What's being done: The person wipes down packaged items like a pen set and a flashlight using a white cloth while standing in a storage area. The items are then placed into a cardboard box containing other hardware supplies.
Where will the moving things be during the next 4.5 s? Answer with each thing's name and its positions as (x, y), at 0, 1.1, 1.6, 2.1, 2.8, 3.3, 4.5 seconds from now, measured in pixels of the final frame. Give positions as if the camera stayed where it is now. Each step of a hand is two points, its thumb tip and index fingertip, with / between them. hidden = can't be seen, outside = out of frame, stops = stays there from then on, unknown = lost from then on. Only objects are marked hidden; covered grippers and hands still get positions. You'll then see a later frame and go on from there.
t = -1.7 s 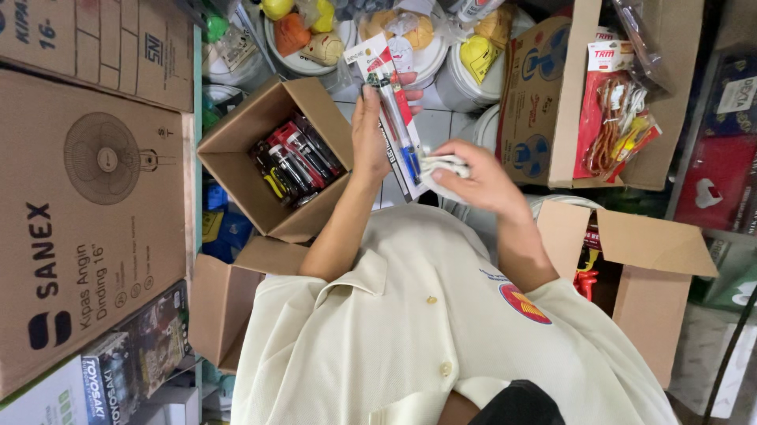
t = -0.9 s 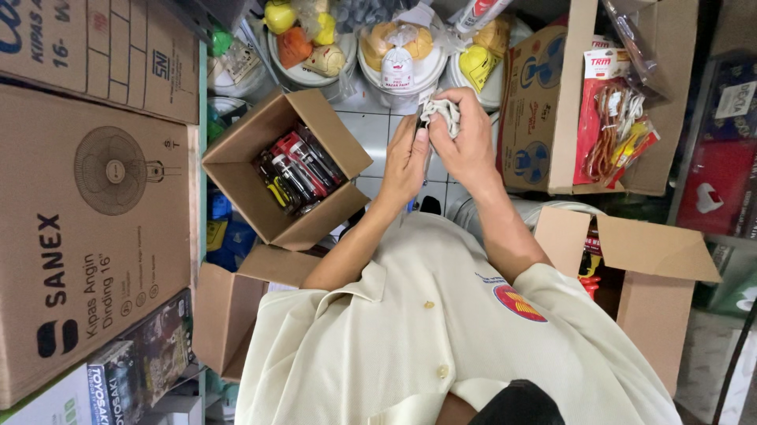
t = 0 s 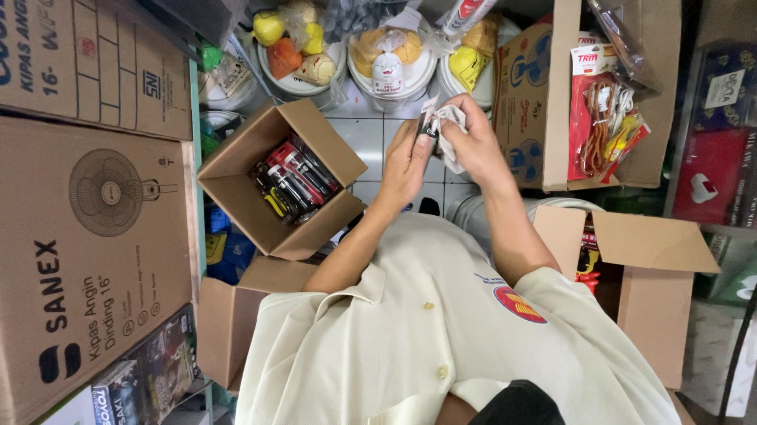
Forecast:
white wiping cloth: (448, 125) (442, 107) (470, 106) (423, 173) (423, 181) (420, 198) (385, 133)
blue and silver pen-like tool on white card: (426, 130) (421, 181) (424, 158) (373, 117) (360, 95) (352, 110) (373, 25)
left hand: (426, 136)/(431, 117) (430, 138)/(448, 149) (419, 125)/(441, 131) (339, 91)/(374, 71) (295, 66)/(342, 45) (272, 53)/(289, 24) (371, 103)/(369, 76)
right hand: (444, 120)/(445, 114) (433, 118)/(439, 96) (463, 108)/(483, 95) (417, 178)/(414, 162) (420, 162)/(415, 154) (420, 187)/(414, 176) (360, 143)/(363, 99)

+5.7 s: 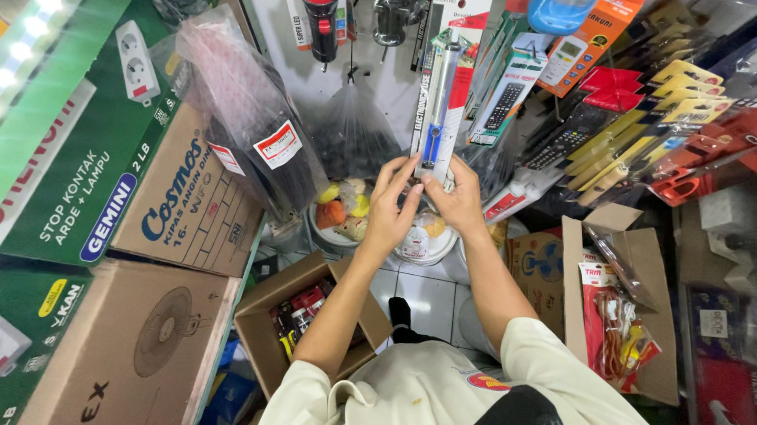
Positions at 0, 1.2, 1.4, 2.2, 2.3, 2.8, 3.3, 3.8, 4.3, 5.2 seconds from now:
white wiping cloth: (447, 183) (416, 202) (408, 239) (360, 316) (367, 319) (366, 338) (369, 333) (363, 330) (343, 332) (482, 299)
blue and silver pen-like tool on white card: (447, 89) (432, 53) hidden hidden hidden hidden hidden hidden hidden hidden
black flashlight on red card: (317, 309) (317, 309) (317, 309) (317, 309) (317, 309) (317, 309) (307, 312) (295, 308) (303, 295) (425, 329)
left hand: (417, 187)/(417, 155) (415, 210)/(407, 181) (405, 249)/(396, 224) (366, 334)/(354, 318) (374, 343)/(366, 325) (328, 328)/(318, 325) (326, 316)/(297, 325) (311, 317)/(290, 317) (328, 306)/(300, 301) (409, 329)/(428, 321)
right hand: (427, 177)/(427, 156) (421, 184)/(420, 177) (416, 222)/(408, 219) (357, 320)/(357, 301) (358, 318)/(359, 307) (364, 320)/(365, 324) (368, 319)/(368, 322) (362, 316)/(362, 320) (336, 352)/(339, 316) (480, 316)/(488, 293)

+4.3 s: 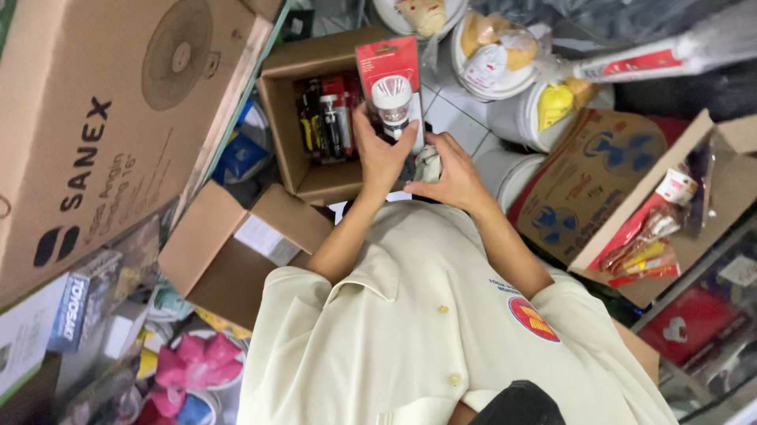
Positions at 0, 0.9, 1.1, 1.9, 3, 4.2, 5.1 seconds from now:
white wiping cloth: (427, 164) (718, 240) (619, 237) (591, 226) (547, 238) (679, 209) (624, 254)
black flashlight on red card: (392, 100) (539, 194) (539, 200) (533, 193) (531, 155) (569, 212) (543, 194)
left hand: (417, 124)/(377, 102) (523, 195)/(543, 186) (535, 196)/(547, 182) (512, 176)/(566, 169) (502, 142)/(551, 133) (554, 210)/(578, 199) (544, 192)/(552, 169)
right hand: (412, 185)/(427, 140) (693, 258)/(736, 235) (616, 248)/(625, 234) (582, 245)/(588, 229) (538, 258)/(534, 243) (673, 215)/(685, 210) (620, 248)/(637, 228)

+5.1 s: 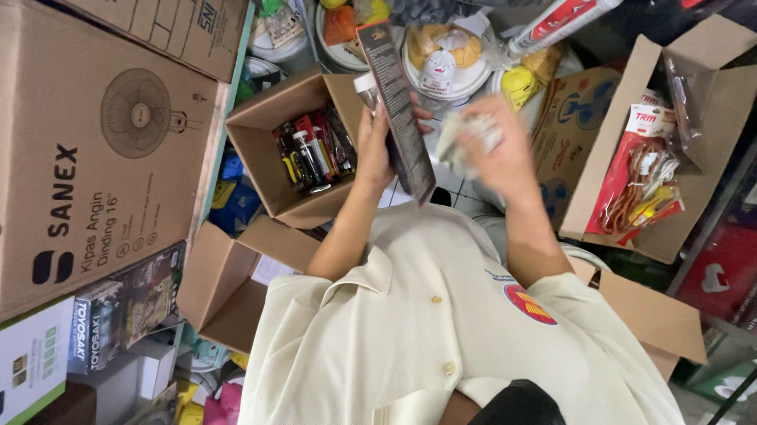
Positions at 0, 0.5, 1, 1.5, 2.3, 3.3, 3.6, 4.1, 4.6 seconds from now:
white wiping cloth: (465, 138) (402, 90) (486, 128) (479, 150) (493, 140) (549, 173) (579, 161) (597, 129) (632, 65)
black flashlight on red card: (394, 112) (407, 128) (381, 101) (388, 92) (461, 89) (599, 61) (666, 54) (732, 25) outside
left hand: (381, 104)/(398, 88) (385, 114)/(405, 102) (358, 80)/(398, 66) (367, 83)/(403, 68) (462, 141)/(442, 95) (576, 121)/(545, 74) (637, 114)/(607, 60) (637, 116)/(642, 20) (645, 46)/outside
right hand: (455, 131)/(465, 108) (419, 136)/(395, 107) (487, 149)/(487, 118) (484, 156)/(476, 137) (469, 140)/(481, 128) (525, 173)/(542, 131) (556, 162)/(601, 104) (583, 121)/(632, 77) (616, 55)/outside

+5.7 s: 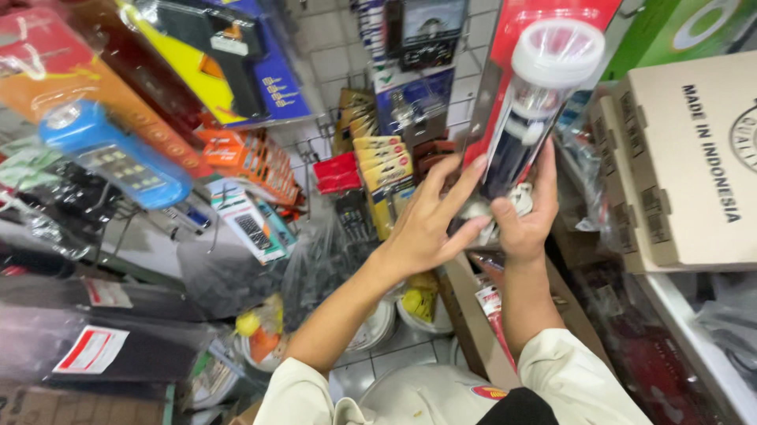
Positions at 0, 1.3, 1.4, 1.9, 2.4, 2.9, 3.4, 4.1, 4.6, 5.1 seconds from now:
white wiping cloth: (499, 213) (534, 87) (538, 81) (518, 58) (509, 168) (381, 298) outside outside outside outside
black flashlight on red card: (532, 89) outside outside outside outside hidden hidden hidden hidden hidden
left hand: (485, 224)/(479, 161) (524, 117)/(523, 49) (524, 116)/(524, 52) (528, 130)/(530, 69) (506, 179)/(500, 123) (378, 293)/(370, 264) outside outside outside outside
right hand: (497, 202)/(546, 138) (552, 48)/(567, 6) (561, 31)/outside (534, 16)/outside (523, 149)/(522, 139) (389, 324)/(381, 281) outside outside outside outside

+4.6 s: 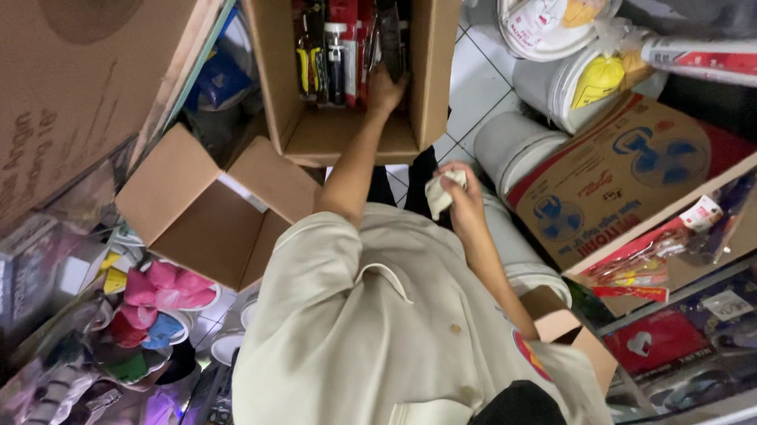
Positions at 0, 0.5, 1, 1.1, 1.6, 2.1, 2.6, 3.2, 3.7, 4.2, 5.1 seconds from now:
white wiping cloth: (444, 191) (454, 191) (467, 195) (474, 216) (664, 342) (741, 370) outside (685, 333) (697, 358) (597, 370) (608, 354)
white flashlight on red card: (388, 45) (379, 68) (407, 104) (428, 110) (491, 161) (513, 185) (524, 216) (535, 146) (561, 149) (572, 147) (553, 107)
left hand: (411, 70)/(384, 54) (374, 75)/(372, 75) (402, 171)/(412, 154) (432, 196)/(446, 146) (506, 256)/(531, 224) (554, 318)/(588, 299) (591, 354)/(620, 345) (594, 260)/(637, 264) (634, 280)/(693, 286) (643, 280)/(701, 278) (603, 224)/(641, 219)
right hand: (444, 179)/(444, 169) (457, 181)/(459, 170) (458, 195)/(468, 168) (468, 216)/(484, 187) (628, 347)/(667, 348) (738, 355)/outside outside (667, 339)/(714, 326) (684, 358)/(716, 355) (609, 362)/(625, 348) (594, 353)/(617, 350)

